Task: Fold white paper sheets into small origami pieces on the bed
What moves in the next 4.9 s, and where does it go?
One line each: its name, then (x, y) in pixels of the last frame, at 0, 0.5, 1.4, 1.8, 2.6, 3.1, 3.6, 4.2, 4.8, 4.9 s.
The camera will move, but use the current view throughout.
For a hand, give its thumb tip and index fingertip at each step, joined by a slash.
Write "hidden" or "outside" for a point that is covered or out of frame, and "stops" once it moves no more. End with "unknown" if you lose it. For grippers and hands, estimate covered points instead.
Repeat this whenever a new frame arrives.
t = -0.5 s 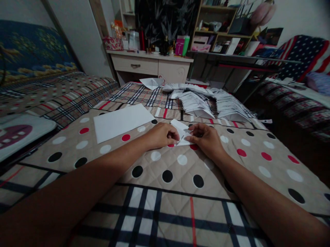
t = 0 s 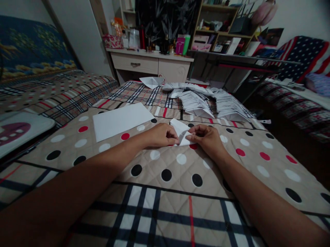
left hand: (178, 143)/(178, 145) (181, 141)/(176, 144) (175, 142)/(177, 133) (175, 142)/(177, 144) (178, 138)/(177, 136) (179, 137)/(176, 129) (176, 126)/(171, 126) (175, 131)/(170, 132) (174, 132)/(168, 132) (173, 132)/(168, 132)
right hand: (185, 137)/(190, 133) (186, 134)/(189, 131) (201, 140)/(196, 141) (185, 144)/(188, 142) (187, 145)/(188, 142) (186, 144)/(181, 142) (186, 145)/(182, 143) (186, 145)/(182, 141) stops

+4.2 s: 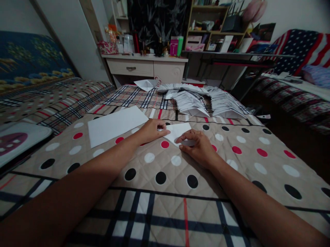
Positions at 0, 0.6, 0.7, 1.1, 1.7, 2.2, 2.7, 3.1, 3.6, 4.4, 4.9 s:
left hand: (170, 132)/(165, 133) (168, 133)/(163, 134) (167, 133)/(163, 134) (167, 133)/(163, 134) (170, 132)/(165, 131) (173, 140)/(164, 131) (172, 141)/(165, 131) (171, 141)/(165, 132) (172, 140)/(169, 138) (173, 148)/(175, 142) (174, 149)/(181, 141)
right hand: (182, 145)/(177, 142) (181, 145)/(175, 141) (181, 145)/(175, 141) (181, 145)/(175, 142) (182, 146)/(175, 143) (181, 146)/(175, 143) (183, 149)/(178, 151) (192, 150)/(184, 150) (186, 146)/(186, 148) (184, 139)/(185, 132) (182, 139)/(186, 131)

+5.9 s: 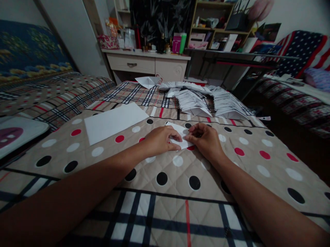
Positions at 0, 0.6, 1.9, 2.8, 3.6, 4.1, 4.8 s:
left hand: (180, 149)/(181, 142) (179, 149)/(184, 139) (180, 150)/(183, 137) (182, 139)/(178, 128) (176, 136)/(179, 127) stops
right hand: (185, 137)/(189, 132) (188, 134)/(188, 132) (192, 140)/(188, 141) (181, 142)/(189, 128) (190, 137)/(190, 129) (191, 136)/(187, 129) (188, 137)/(187, 127)

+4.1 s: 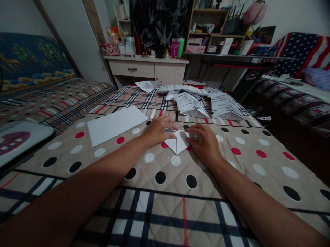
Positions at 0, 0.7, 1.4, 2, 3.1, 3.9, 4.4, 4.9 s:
left hand: (176, 136)/(177, 130) (175, 137)/(175, 129) (176, 138)/(176, 129) (177, 137)/(176, 132) (168, 128)/(169, 129) (166, 139)/(166, 128) (166, 139)/(166, 128) (169, 140)/(169, 131)
right hand: (189, 137)/(184, 130) (186, 137)/(185, 129) (186, 138)/(185, 131) (192, 137)/(188, 137) (196, 135)/(192, 132) (183, 143)/(180, 142) stops

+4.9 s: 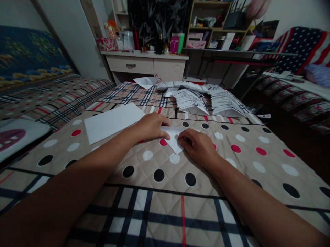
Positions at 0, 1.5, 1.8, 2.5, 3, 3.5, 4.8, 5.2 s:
folded white paper: (174, 137) (178, 141) (178, 139) (177, 138) (177, 137) (178, 129) (175, 132) (179, 125)
left hand: (168, 138)/(168, 129) (175, 133)/(177, 132) (166, 131)/(169, 133) (162, 136)/(165, 138) (169, 138)/(162, 125) (173, 117)/(169, 115) (170, 113)/(169, 124) (170, 110)/(168, 114)
right hand: (182, 141)/(179, 140) (186, 134)/(182, 134) (189, 135)/(183, 136) (191, 141)/(186, 142) (186, 138)/(193, 128) (183, 139)/(187, 139) (178, 139)/(179, 138) (187, 131)/(191, 134)

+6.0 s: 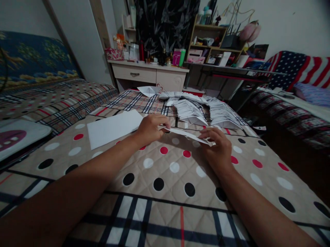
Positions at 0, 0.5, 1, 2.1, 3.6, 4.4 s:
folded white paper: (187, 134) (183, 142) (182, 139) (180, 139) (180, 138) (184, 132)
left hand: (166, 129)/(169, 130) (170, 143)/(176, 145) (175, 137)/(171, 143) (175, 138)/(171, 136) (170, 140)/(164, 135) (182, 131)/(177, 129)
right hand: (203, 141)/(199, 139) (195, 152)/(191, 148) (193, 141)/(193, 146) (191, 141)/(195, 146) (191, 143)/(195, 143) (183, 141)/(189, 144)

